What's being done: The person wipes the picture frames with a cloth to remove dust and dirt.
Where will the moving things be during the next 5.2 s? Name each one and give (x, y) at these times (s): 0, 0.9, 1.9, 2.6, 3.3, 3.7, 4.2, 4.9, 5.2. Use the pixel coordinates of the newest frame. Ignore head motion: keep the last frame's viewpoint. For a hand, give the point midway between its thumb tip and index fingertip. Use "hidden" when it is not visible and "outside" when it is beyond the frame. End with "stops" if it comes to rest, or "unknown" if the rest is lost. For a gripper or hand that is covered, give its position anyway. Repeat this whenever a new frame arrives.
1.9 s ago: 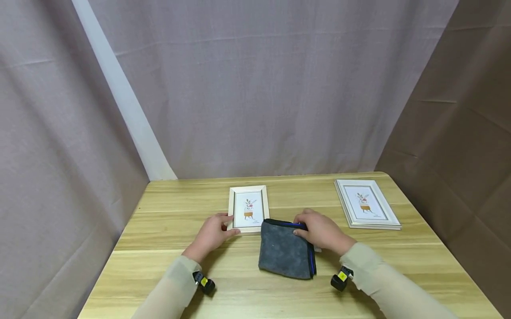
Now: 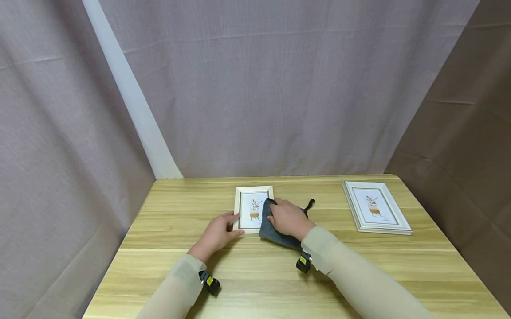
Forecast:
gray cleaning cloth with blue and black trim: (285, 225) (281, 205) (281, 205) (283, 218) (286, 237) (288, 241) (285, 234) (282, 208) (282, 204)
right hand: (277, 211) (276, 196) (275, 195) (276, 207) (278, 224) (280, 228) (280, 218) (279, 196) (278, 191)

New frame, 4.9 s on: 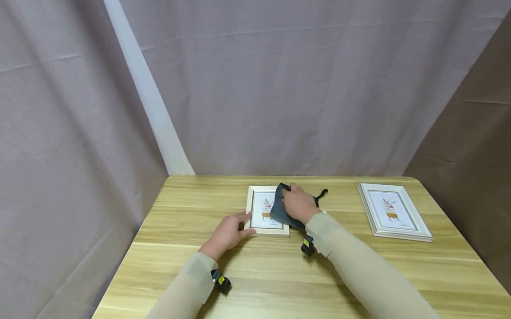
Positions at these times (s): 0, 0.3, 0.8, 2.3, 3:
gray cleaning cloth with blue and black trim: (294, 208) (293, 204) (292, 201) (274, 196) hidden
right hand: (290, 196) (289, 191) (285, 190) (264, 191) unknown

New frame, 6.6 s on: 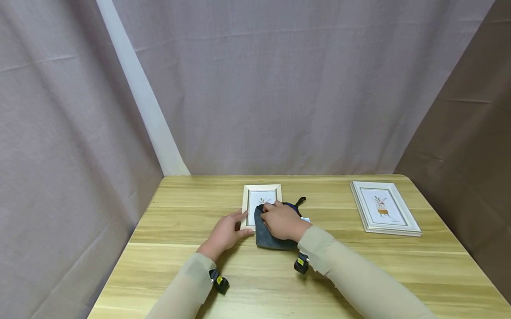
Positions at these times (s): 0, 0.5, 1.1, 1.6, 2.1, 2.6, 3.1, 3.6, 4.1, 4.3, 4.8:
gray cleaning cloth with blue and black trim: (278, 226) (275, 219) (270, 208) (269, 206) (269, 207) (269, 210) (269, 217) (270, 221) (272, 220) (276, 220) (286, 220)
right hand: (271, 220) (270, 212) (267, 202) (265, 199) (263, 199) (261, 205) (260, 214) (260, 216) (264, 216) (267, 216) (278, 215)

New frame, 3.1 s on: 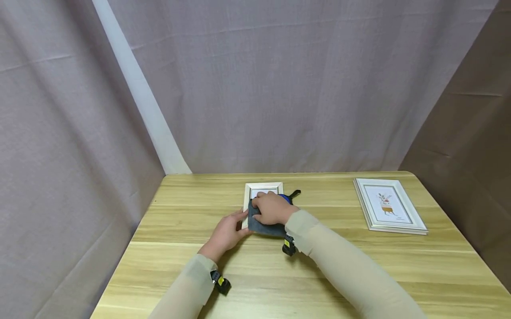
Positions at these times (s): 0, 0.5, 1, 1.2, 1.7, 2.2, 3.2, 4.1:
gray cleaning cloth with blue and black trim: (271, 216) (272, 220) (274, 219) (278, 219) (288, 219) (292, 219) (285, 229) (285, 245)
right hand: (262, 213) (262, 215) (265, 214) (268, 214) (280, 214) (286, 214) (273, 225) (275, 248)

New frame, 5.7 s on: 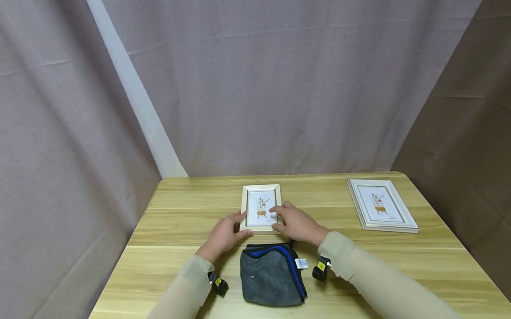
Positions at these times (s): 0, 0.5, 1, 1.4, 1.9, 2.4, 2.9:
gray cleaning cloth with blue and black trim: (271, 276) (271, 276) (271, 276) (272, 276) (271, 273) (246, 258) (228, 246)
left hand: (259, 220) (259, 220) (256, 228) (261, 248) (258, 250) (237, 234) (220, 224)
right hand: (280, 218) (287, 204) stops

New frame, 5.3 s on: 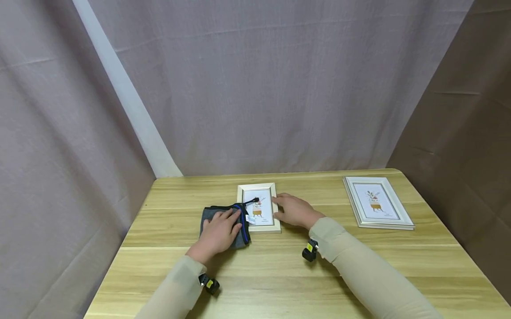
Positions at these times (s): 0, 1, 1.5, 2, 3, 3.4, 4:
gray cleaning cloth with blue and black trim: (224, 227) (226, 209) (226, 205) (226, 206) (225, 231) (225, 239) (227, 244)
left hand: (250, 216) (250, 200) (250, 196) (250, 199) (250, 221) (250, 230) (254, 237)

